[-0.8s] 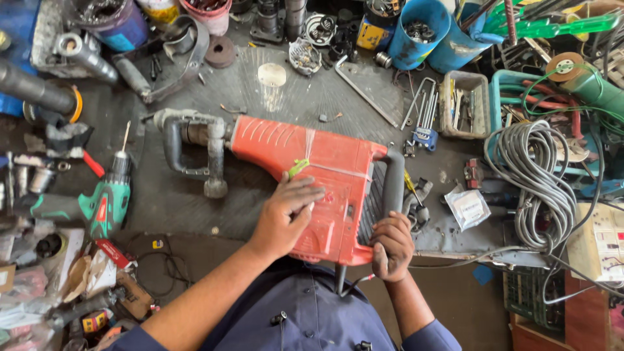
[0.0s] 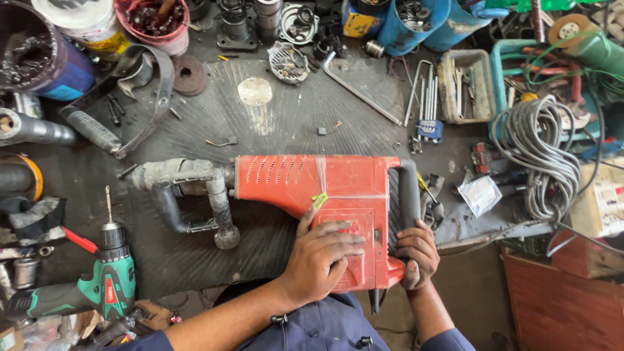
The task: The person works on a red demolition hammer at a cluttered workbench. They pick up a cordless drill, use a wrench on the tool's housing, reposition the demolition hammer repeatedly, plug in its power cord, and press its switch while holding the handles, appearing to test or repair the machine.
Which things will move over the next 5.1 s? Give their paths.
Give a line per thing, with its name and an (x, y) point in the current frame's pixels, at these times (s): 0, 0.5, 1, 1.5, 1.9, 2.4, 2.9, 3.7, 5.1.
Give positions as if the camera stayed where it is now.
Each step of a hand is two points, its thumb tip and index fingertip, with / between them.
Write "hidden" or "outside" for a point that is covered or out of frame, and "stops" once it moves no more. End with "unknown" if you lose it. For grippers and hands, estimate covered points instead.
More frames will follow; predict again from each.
red demolition hammer: (312, 200) (310, 211) (319, 217) (338, 223) (338, 224) (340, 235) stops
left hand: (344, 256)/(356, 254) (345, 251)/(356, 253) (338, 245)/(351, 244) (313, 228)/(274, 200) (322, 231)/(288, 203) (355, 229)/(339, 200) (355, 229)/(340, 202) (397, 263)/(376, 235) (319, 282)/(334, 238)
right hand: (410, 259)/(397, 251) (411, 261)/(397, 251) (408, 258)/(398, 254) (398, 254)/(395, 254) (394, 254)/(398, 248) (368, 242)/(371, 211) (381, 238)/(380, 224) (407, 228)/(405, 221) (400, 234)/(392, 234)

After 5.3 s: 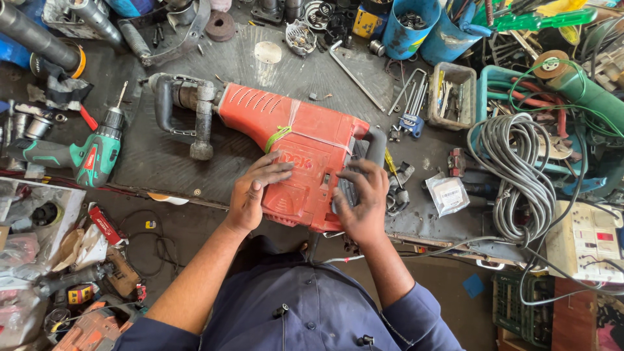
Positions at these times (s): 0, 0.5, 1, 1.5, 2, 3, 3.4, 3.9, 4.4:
left hand: (257, 183)/(289, 174) (258, 180)/(289, 175) (260, 178)/(289, 174) (260, 178)/(288, 175) (261, 178)/(289, 175) (265, 175)/(288, 172) (281, 164)/(289, 163) (307, 178)/(321, 166) (307, 180)/(320, 172)
right hand: (337, 192)/(339, 182) (318, 198)/(328, 180) (323, 192)/(346, 163) (332, 186)/(345, 161) (332, 185)/(343, 161) (329, 186)/(343, 162) (325, 184)/(346, 157) (332, 185)/(353, 170) (345, 189)/(351, 181)

